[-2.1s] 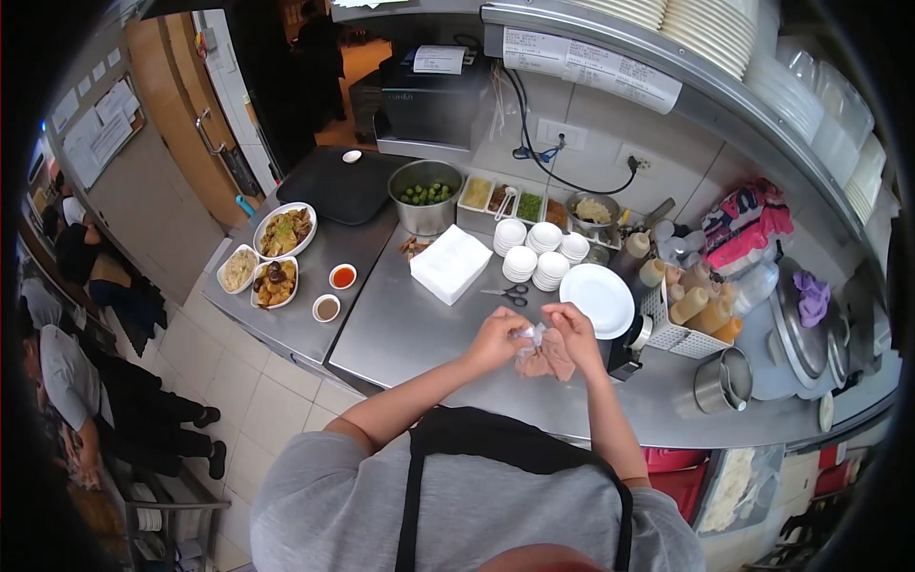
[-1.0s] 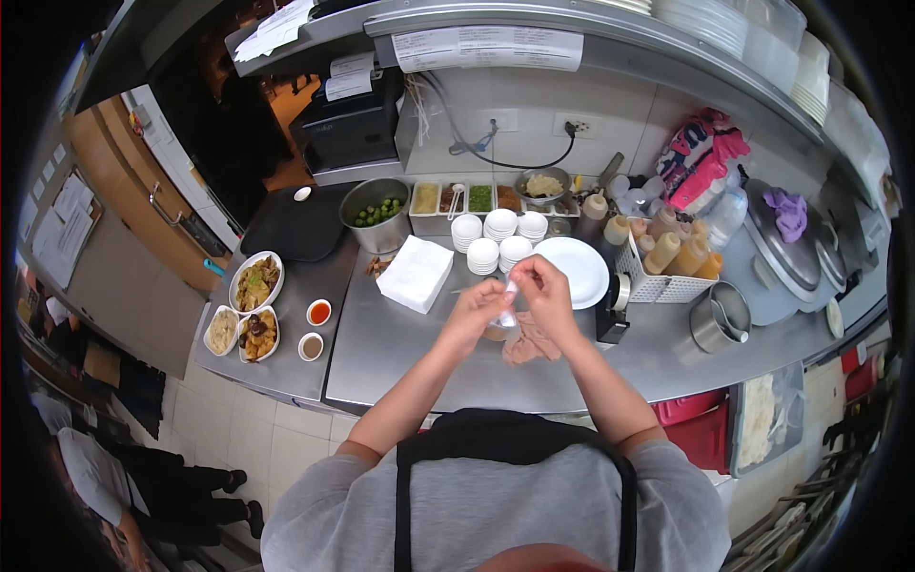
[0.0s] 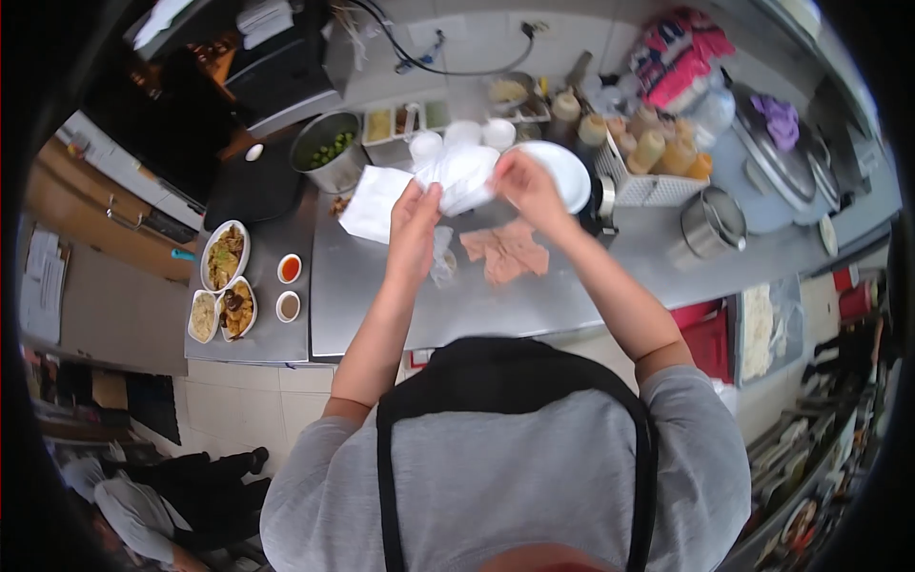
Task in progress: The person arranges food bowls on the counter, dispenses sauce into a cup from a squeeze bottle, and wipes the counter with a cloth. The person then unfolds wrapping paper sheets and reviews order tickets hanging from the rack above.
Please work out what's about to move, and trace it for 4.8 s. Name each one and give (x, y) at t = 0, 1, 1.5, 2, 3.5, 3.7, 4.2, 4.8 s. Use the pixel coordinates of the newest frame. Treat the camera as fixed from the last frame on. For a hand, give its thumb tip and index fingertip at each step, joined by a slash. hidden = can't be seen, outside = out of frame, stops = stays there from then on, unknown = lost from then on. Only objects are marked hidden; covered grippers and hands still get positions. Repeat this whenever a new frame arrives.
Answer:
small printed order slip: (460, 174) (477, 256) (475, 246) (469, 243) (432, 247) (442, 255) (434, 237) (436, 200)
black-handled scissors: (449, 206) (449, 206) (449, 206) (449, 206) (449, 206) (434, 212) (463, 225) (542, 175)
left hand: (437, 187)/(444, 170) (472, 247)/(478, 241) (463, 233)/(472, 227) (455, 228)/(471, 221) (428, 247)/(420, 218) (420, 258)/(410, 228) (412, 232)/(405, 207) (247, 52)/(225, 48)
right hand: (495, 176)/(505, 166) (620, 239)/(616, 237) (580, 222)/(576, 222) (473, 215)/(476, 203) (437, 235)/(437, 230) (435, 217)/(432, 209) (464, 232)/(464, 212) (545, 191)/(551, 168)

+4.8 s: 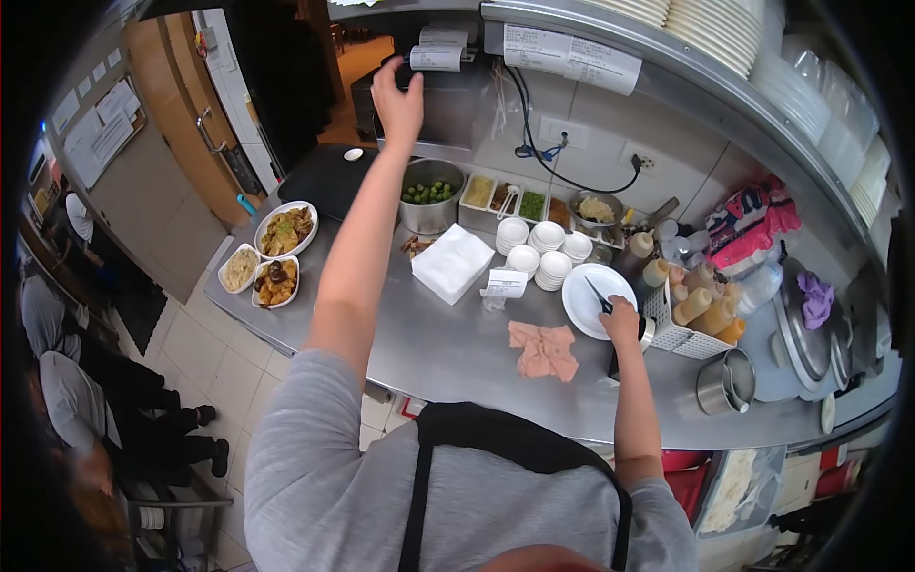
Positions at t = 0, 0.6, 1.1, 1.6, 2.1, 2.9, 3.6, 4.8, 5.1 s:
white order ticket: hidden (505, 166) (529, 247) (544, 234) (648, 113) hidden hidden hidden hidden
white order ticket: hidden (498, 126) (535, 295) (473, 214) (469, 260) (609, 405) outside hidden hidden
white order ticket: (436, 57) (471, 89) (459, 162) (448, 232) (439, 293) (583, 438) outside hidden hidden
left hand: (421, 75)/(404, 59) (471, 162)/(458, 135) (509, 292)/(553, 308) (471, 215)/(478, 202) (439, 280)/(448, 271) (594, 385)/(623, 409) outside unknown
right hand: (599, 313)/(611, 295) (556, 262)/(584, 215) (542, 243)/(553, 210) (582, 245)/(565, 229) (664, 126)/(666, 99) (598, 455)/(626, 429) outside unknown

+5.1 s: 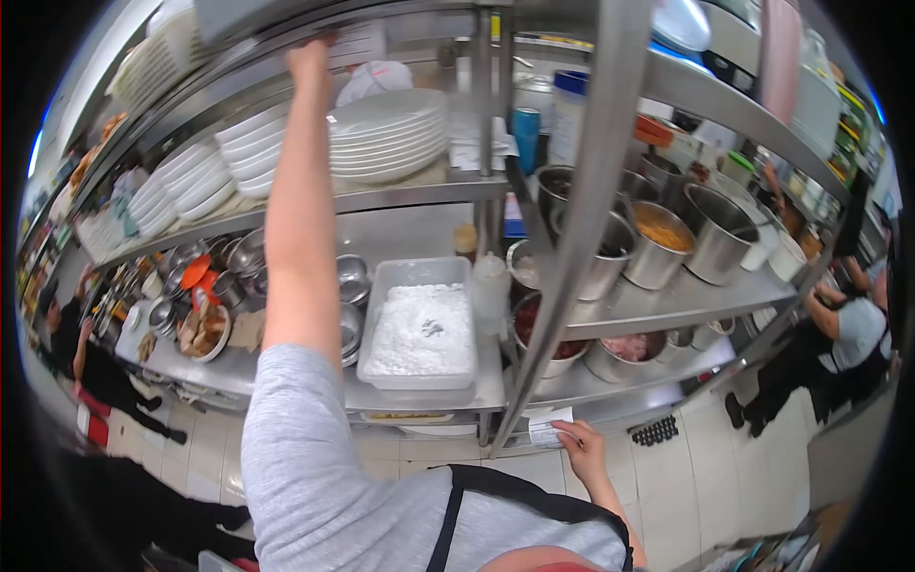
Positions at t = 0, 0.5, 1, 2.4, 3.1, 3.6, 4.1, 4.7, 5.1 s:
white order ticket: (550, 426) (730, 445) (781, 445) (846, 232) (855, 206) (853, 197) hidden hidden hidden
left hand: (337, 28)/(322, 31) (704, 385)/(702, 352) (779, 432)/(779, 431) (781, 321)/(778, 318) (754, 316)/(749, 317) (754, 318)/(748, 320) (757, 365)/(752, 370) (768, 515)/(767, 517) (751, 526)/(748, 530)
right hand: (561, 432)/(556, 420) (726, 460)/(734, 442) (790, 446)/(790, 440) (848, 237)/(847, 231) (853, 210)/(855, 208) (855, 199)/(856, 198) (865, 220)/(866, 219) (839, 355)/(840, 356) (804, 486)/(804, 492)

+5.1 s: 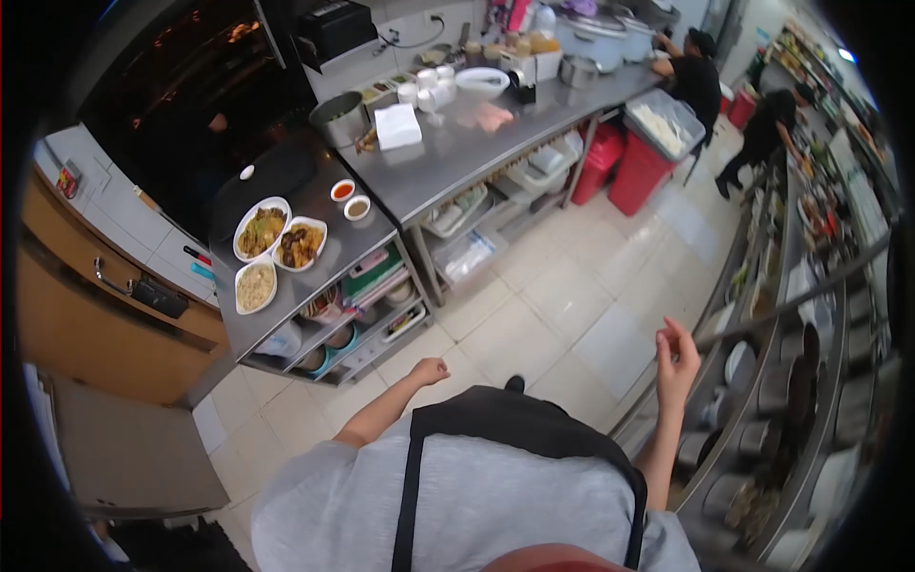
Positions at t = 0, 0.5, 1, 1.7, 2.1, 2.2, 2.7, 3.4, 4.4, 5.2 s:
small white sauce cup: hidden hidden hidden hidden hidden hidden hidden hidden (402, 108) (455, 124)
left hand: (448, 372)/(442, 368) (454, 273)/(449, 273) (464, 152)/(461, 153) (476, 126)/(472, 128) (444, 135)/(441, 138) (433, 134)/(430, 139) (356, 137)/(351, 142) (388, 99)/(385, 102) (397, 105)/(394, 105) (446, 122)/(445, 124)
right hand: (662, 331)/(668, 317) (534, 182)/(528, 171) (491, 135)/(485, 132) (469, 72)/(465, 72) (502, 13)/(504, 10) (523, 19)/(527, 15) (547, 40)/(551, 38) (554, 46)/(556, 44) (529, 25)/(530, 22) (532, 39)/(540, 31)

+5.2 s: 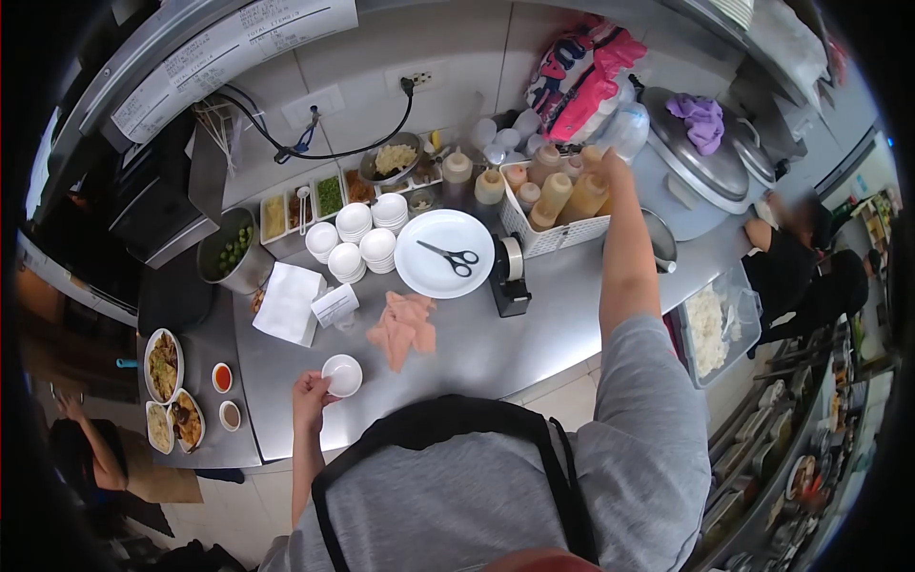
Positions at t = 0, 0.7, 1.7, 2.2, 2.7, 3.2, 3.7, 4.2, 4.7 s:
small white sauce cup: (342, 376) (354, 372) (352, 372) (356, 381) (382, 378) (403, 370) (392, 362) (397, 362) (403, 362)
dark sauce squeeze bottle: (595, 160) (629, 149) hidden hidden hidden hidden hidden hidden hidden
orange sauce squeeze bottle: (550, 200) (550, 200) (550, 200) (571, 167) (562, 269) (488, 356) (470, 345) (474, 323) (483, 325)
left hand: (325, 374)/(325, 372) (339, 367)/(339, 366) (333, 370)/(333, 367) (338, 379)/(339, 376) (364, 377)/(373, 370) (382, 372)/(390, 359) (370, 362)/(376, 348) (375, 363)/(382, 352) (380, 362)/(388, 349)
right hand: (587, 168)/(609, 149) (651, 123)/(676, 104) (559, 175)/(559, 159) (579, 160)/(598, 121) (610, 271)/(602, 259) (494, 352)/(527, 318) (460, 354)/(438, 324) (459, 333)/(427, 322) (473, 337)/(435, 324)

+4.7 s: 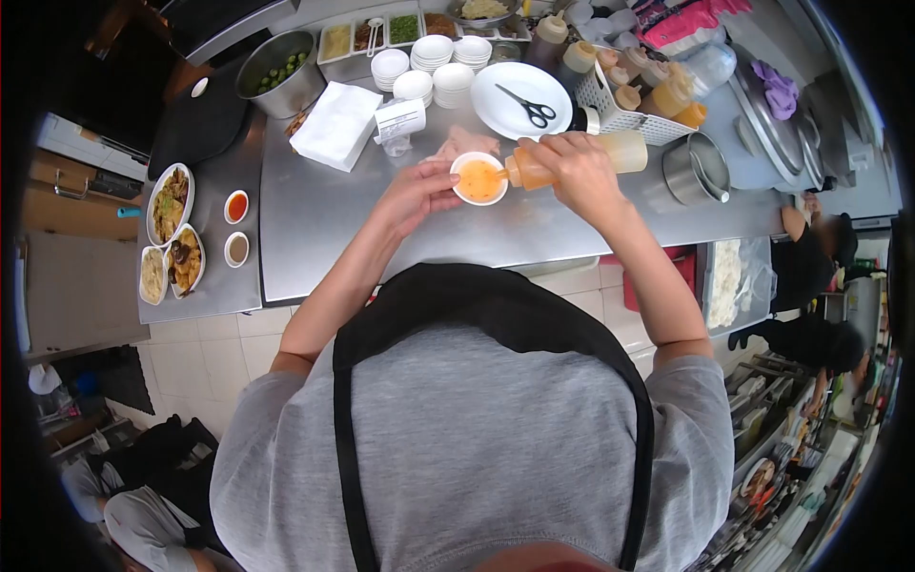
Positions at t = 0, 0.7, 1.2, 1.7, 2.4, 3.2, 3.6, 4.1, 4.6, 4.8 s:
small white sauce cup: (479, 179) (464, 184) (395, 180) (347, 165) (345, 159) (367, 164) (368, 178) (333, 174) (251, 159) (242, 156)
orange sauce squeeze bottle: (575, 159) (649, 81) (646, 81) (636, 87) (636, 87) (636, 87) (636, 87) (636, 87) hidden hidden
pink cleaning cloth: (466, 143) (466, 143) (466, 143) (466, 143) (466, 143) (466, 143) (466, 143) (466, 143) (443, 168) (427, 162)
left hand: (455, 170)/(462, 164) (442, 178)/(450, 172) (371, 180)/(378, 175) (326, 171)/(332, 165) (325, 164)/(331, 159) (343, 168)/(350, 166) (344, 181)/(351, 177) (310, 182)/(318, 177) (239, 168)/(239, 165) (233, 162)/(235, 160)
right hand: (563, 166)/(532, 140) (653, 76)/(670, 57) (643, 69)/(671, 59) (417, 24)/(418, 24) (409, 25)/(410, 25) (365, 144)/(357, 143) (370, 155)/(366, 156) (385, 167)/(378, 167) (444, 177)/(443, 171) (404, 189)/(403, 171)

